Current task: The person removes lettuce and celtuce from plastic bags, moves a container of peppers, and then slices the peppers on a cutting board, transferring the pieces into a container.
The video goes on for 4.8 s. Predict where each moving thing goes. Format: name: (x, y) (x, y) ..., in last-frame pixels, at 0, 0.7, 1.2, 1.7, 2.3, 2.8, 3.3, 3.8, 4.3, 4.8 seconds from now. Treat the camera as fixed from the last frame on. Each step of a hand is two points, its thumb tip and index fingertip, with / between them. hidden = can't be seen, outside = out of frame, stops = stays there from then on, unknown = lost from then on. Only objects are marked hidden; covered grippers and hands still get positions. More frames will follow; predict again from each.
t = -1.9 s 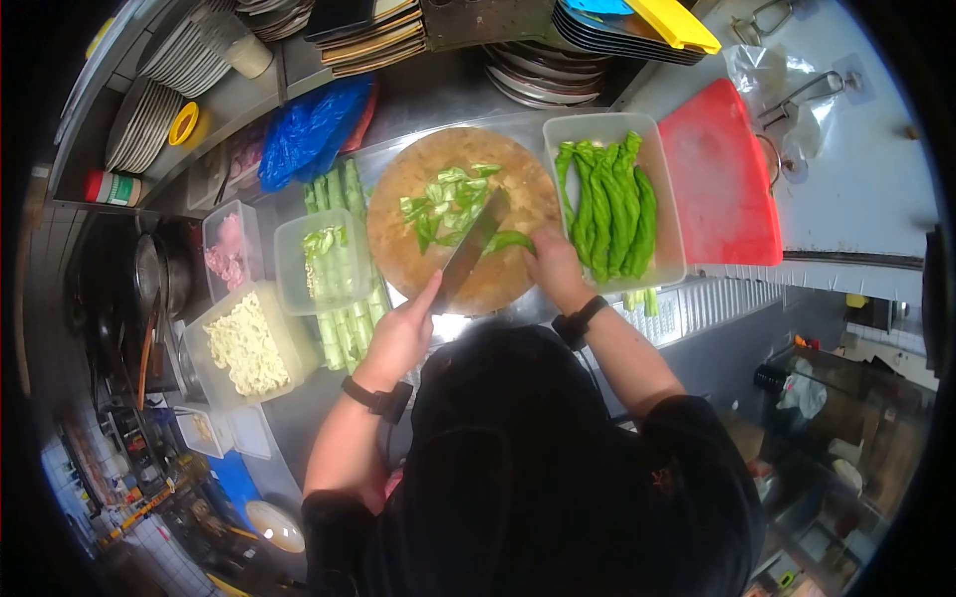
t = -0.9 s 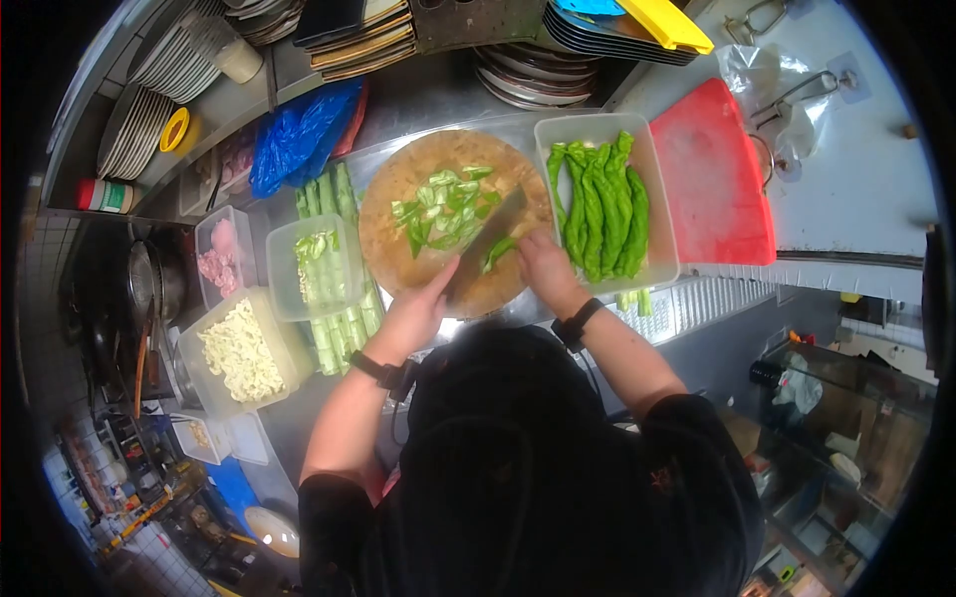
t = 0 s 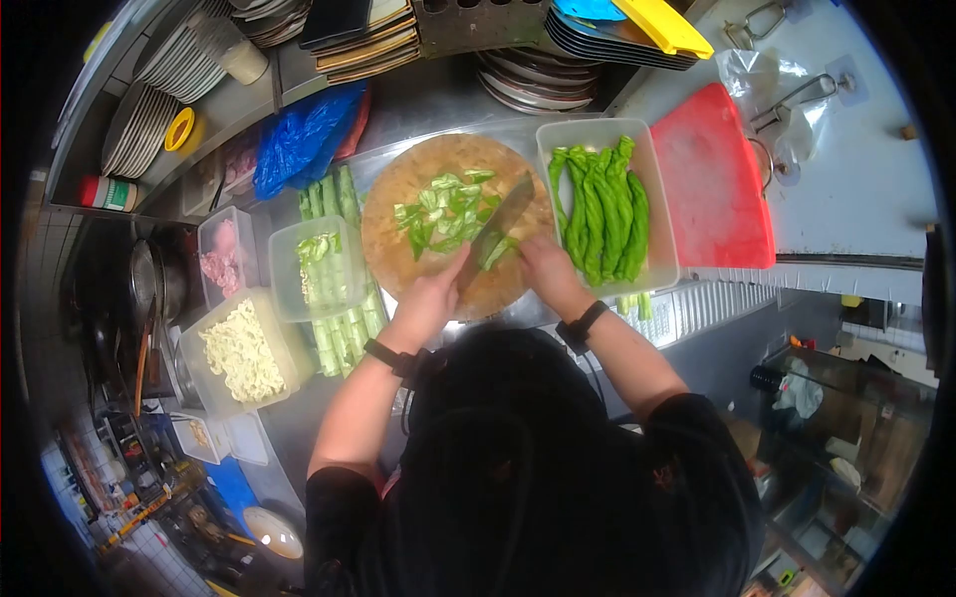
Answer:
steel cleaver: (494, 231) (489, 244) (492, 227) (492, 248) (448, 235) (447, 234) (452, 234) (466, 211) (473, 215) (467, 236)
long curved green pepper: (620, 188) (620, 188) (620, 188) (620, 188) (623, 188) (653, 161) (539, 239) (530, 251) (541, 247) (537, 267)
left hand: (451, 289)/(467, 247) (438, 297)/(456, 253) (454, 287)/(464, 244) (449, 310)/(453, 265) (424, 304)/(418, 258) (424, 301)/(416, 255) (428, 300)/(427, 255) (434, 292)/(441, 246) (434, 304)/(449, 255) (424, 321)/(441, 272)
right hand: (524, 261)/(521, 253) (529, 272)/(522, 264) (520, 273)/(511, 262) (603, 202)/(607, 191) (620, 203)/(623, 194) (641, 187)/(655, 169) (542, 217)/(516, 209) (544, 242)/(532, 230) (550, 242)/(536, 240) (534, 252)/(526, 249)

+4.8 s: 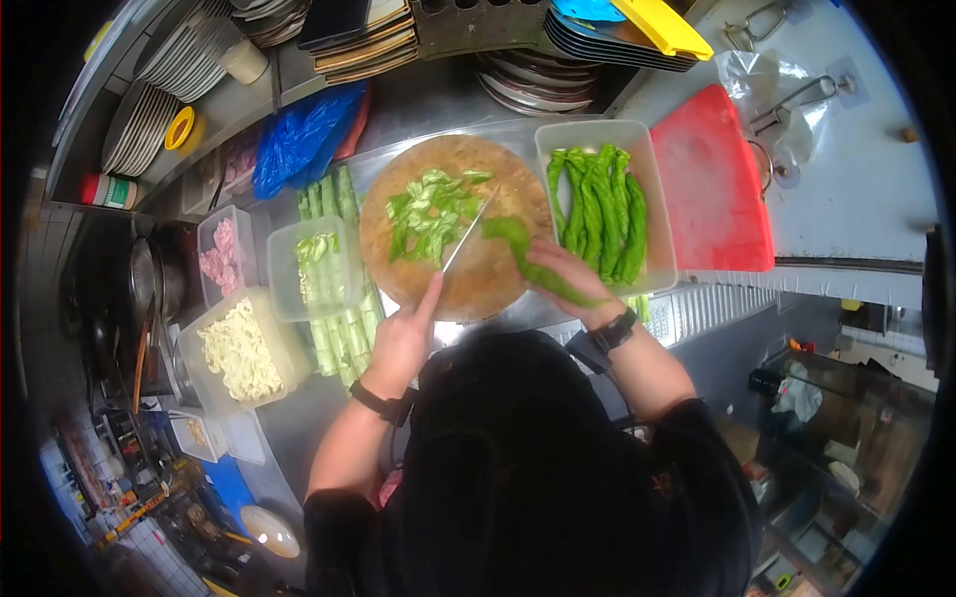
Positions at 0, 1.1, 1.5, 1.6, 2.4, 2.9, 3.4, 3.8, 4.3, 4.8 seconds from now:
steel cleaver: (465, 237) (469, 243) (474, 242) (483, 232) (469, 250) (465, 244) (474, 246) (461, 233) (477, 251) (470, 254)
long curved green pepper: (533, 269) (535, 241) (543, 233) (542, 234) (548, 236) (551, 243) (548, 247) (557, 245) (546, 246) (541, 249)
left hand: (421, 322)/(438, 273) (412, 319)/(440, 276) (420, 322)/(446, 278) (423, 318)/(449, 273) (423, 326)/(445, 279) (426, 323)/(440, 275) (422, 326)/(448, 278) (419, 324)/(430, 281) (419, 337)/(440, 294) (420, 332)/(443, 289)
right hand: (531, 254)/(523, 251) (588, 241)/(566, 226) (545, 247)/(550, 224) (543, 246)/(548, 225) (561, 247)/(571, 239) (566, 246)/(573, 240) (551, 243)/(557, 247) (565, 242)/(570, 243) (553, 256)/(560, 244) (551, 255)/(556, 248)

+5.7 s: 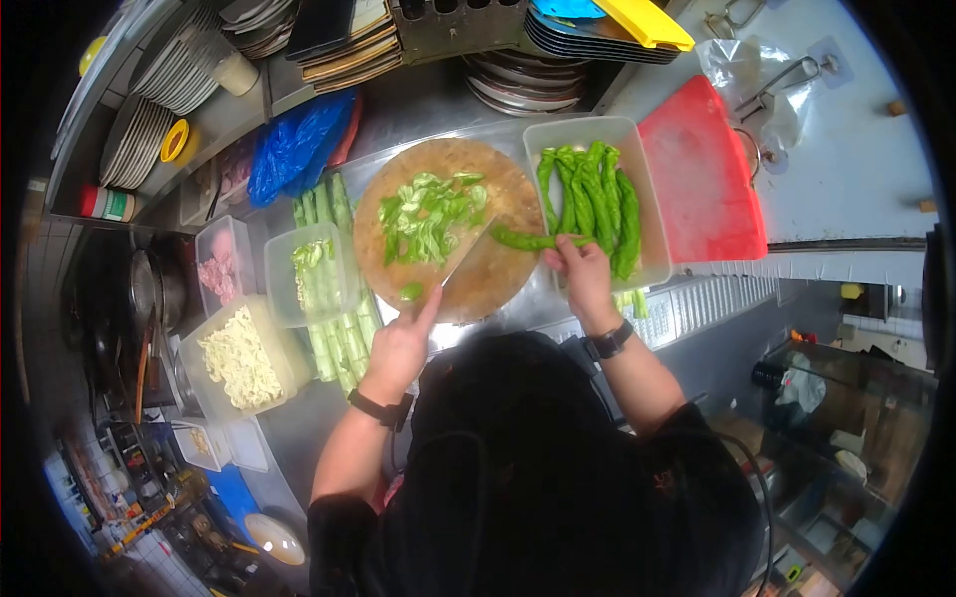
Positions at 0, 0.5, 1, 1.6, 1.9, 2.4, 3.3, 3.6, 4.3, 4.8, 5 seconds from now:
steel cleaver: (466, 257) (465, 260) (475, 259) (461, 264) (466, 264) (485, 260) (490, 262) (464, 263) (472, 256) (486, 256) (446, 256)
long curved green pepper: (536, 242) (523, 249) (511, 247) (509, 240) (518, 239) (521, 242) (521, 247) (505, 247) (507, 243) (510, 244) hidden
left hand: (415, 333)/(440, 288) (417, 335)/(440, 291) (417, 336)/(440, 296) (409, 335)/(433, 293) (418, 337)/(438, 294) (419, 342)/(446, 296) (421, 340)/(445, 301) (409, 343)/(433, 302) (427, 317)/(438, 276) (436, 319)/(449, 280) (416, 330)/(409, 287)
right hand: (560, 236)/(558, 240) (532, 262)/(537, 249) (536, 277)/(522, 265) (531, 264)/(525, 253) (533, 248)/(540, 240) (534, 248)/(542, 250) (524, 259)/(526, 249) (529, 258)/(529, 251) (527, 258)/(521, 254) (521, 259)/(520, 257) (505, 259)/(505, 257)

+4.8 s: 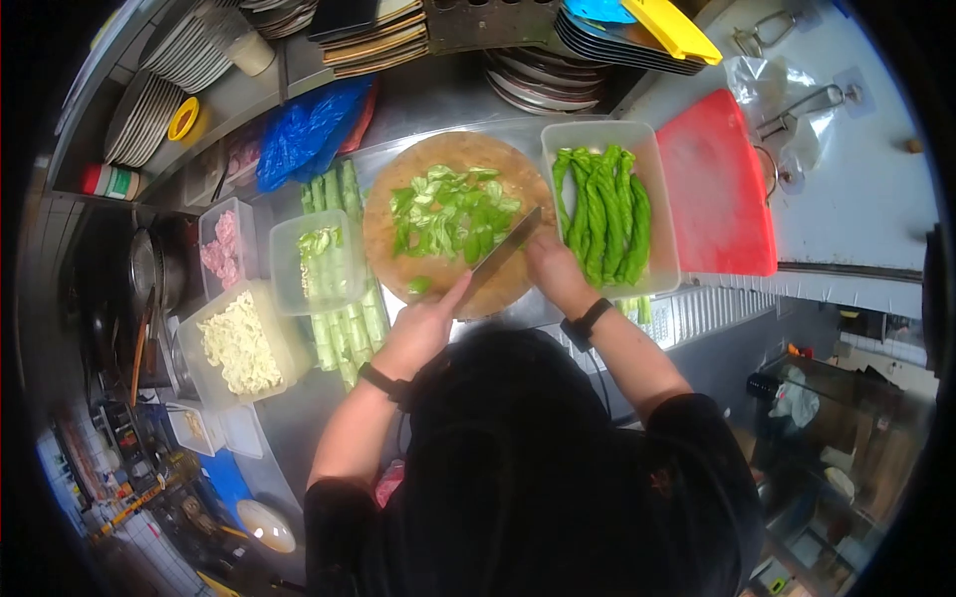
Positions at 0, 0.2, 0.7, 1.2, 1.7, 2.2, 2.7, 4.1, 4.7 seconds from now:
steel cleaver: (499, 254) (459, 252) (395, 276) (395, 284) (424, 267) (354, 287) (278, 305) (437, 263) (441, 268)
pile of green pepper slices: (450, 213) (450, 213) (448, 215) (456, 212) (457, 206) (366, 220) (322, 263) stops
left hand: (445, 315)/(461, 277) (425, 325)/(420, 281) (400, 345)/(379, 309) (402, 346)/(379, 317) (422, 325)/(405, 288) (368, 352)/(344, 320) (321, 358)/(284, 334) (430, 321)/(435, 317) (430, 324)/(438, 314)
right hand: (533, 259)/(532, 257) (517, 258)/(518, 256) (439, 310)/(418, 269) (424, 261)/(426, 208) (414, 245)/(411, 211) (330, 275)/(314, 244) (326, 244)/(322, 206) (444, 255)/(464, 198) (435, 254)/(446, 209)

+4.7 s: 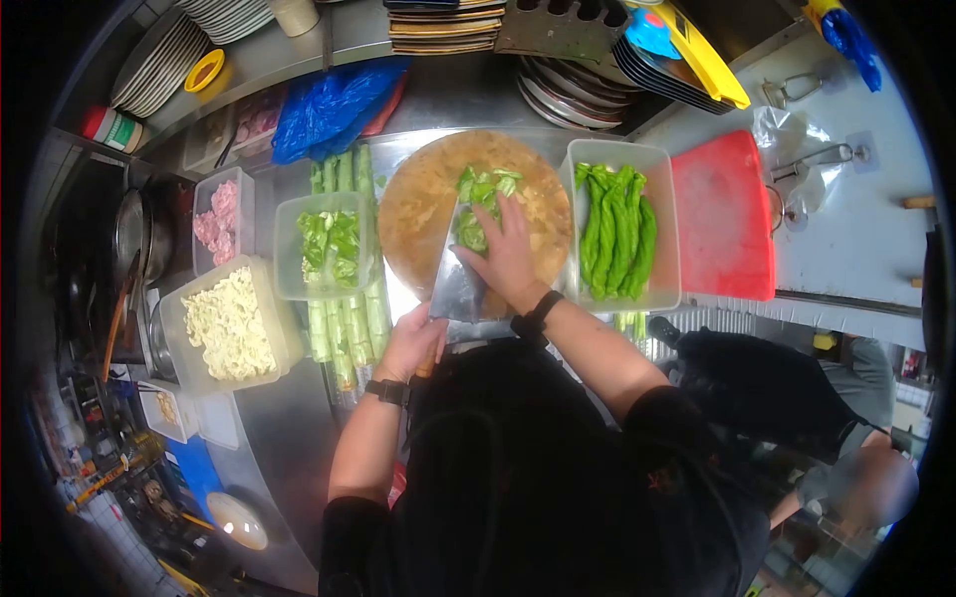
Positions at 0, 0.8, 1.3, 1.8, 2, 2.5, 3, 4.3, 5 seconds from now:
steel cleaver: (460, 266) (309, 305) (379, 241) (441, 249) (475, 249) (375, 265) (359, 252) (469, 213) (500, 195)
long dark green pepper: (645, 249) (645, 249) (645, 249) (645, 249) (645, 249) (645, 249) (645, 249) (535, 201) (552, 222)
pile of green pepper slices: (329, 246) (309, 246) (327, 246) stops
left hand: (444, 321)/(451, 312) (338, 356)/(338, 342) (380, 321)/(379, 307) (426, 315)/(431, 311) (457, 308)/(461, 307) (384, 338)/(388, 339) (362, 346)/(355, 325) (419, 306)/(443, 253) (439, 290)/(465, 239)
right hand: (457, 250)/(475, 207) (300, 287)/(301, 235) (470, 208)/(470, 179) (495, 247)/(514, 204) (481, 236)/(504, 197) (377, 246)/(370, 211) (523, 215)/(518, 195) (523, 205)/(538, 194) (552, 240)/(558, 213)

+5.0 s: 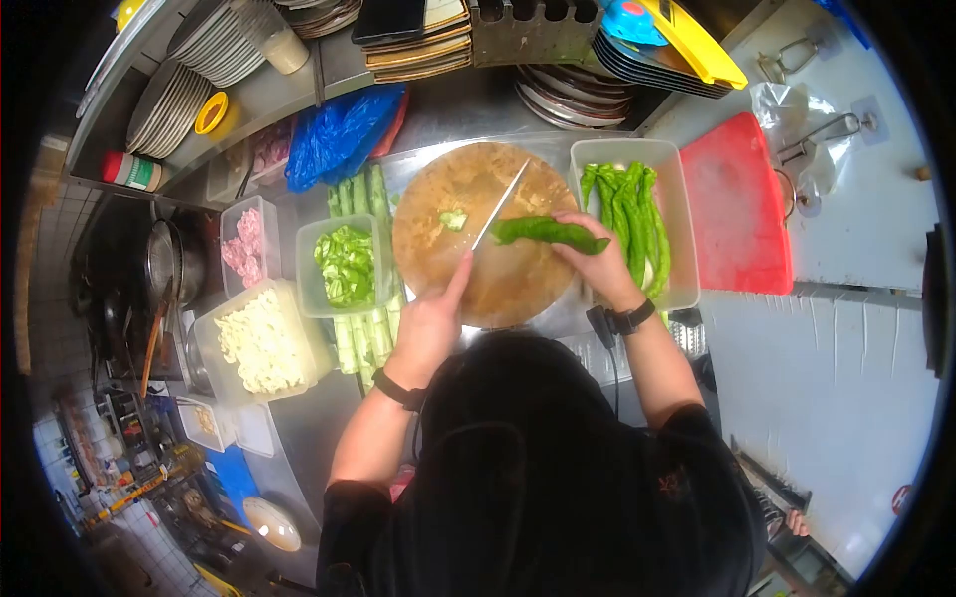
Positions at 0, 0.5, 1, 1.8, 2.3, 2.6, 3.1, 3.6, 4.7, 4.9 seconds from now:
steel cleaver: (497, 207) (494, 226) (511, 224) (503, 247) (504, 230) (501, 258) (501, 265) (545, 245) (499, 255) (542, 260)
long dark green pepper: (551, 230) (573, 223) (570, 230) (556, 253) (548, 256) (543, 255) (543, 249) (561, 246) (544, 252) (552, 253)
left hand: (446, 303)/(465, 254) (446, 314)/(468, 265) (453, 317)/(478, 269) (450, 324)/(474, 282) (446, 321)/(471, 274) (440, 328)/(473, 286) (443, 330)/(475, 288) (463, 323)/(496, 281) (446, 333)/(468, 288) (456, 334)/(491, 294)
right hand: (555, 247)/(559, 220) (572, 228)/(588, 225) (567, 229)/(578, 235) (564, 270)/(560, 244) (564, 282)/(559, 256) (573, 282)/(553, 266) (566, 282)/(550, 265) (564, 263)/(577, 253) (558, 266)/(561, 254) (560, 260)/(563, 252)

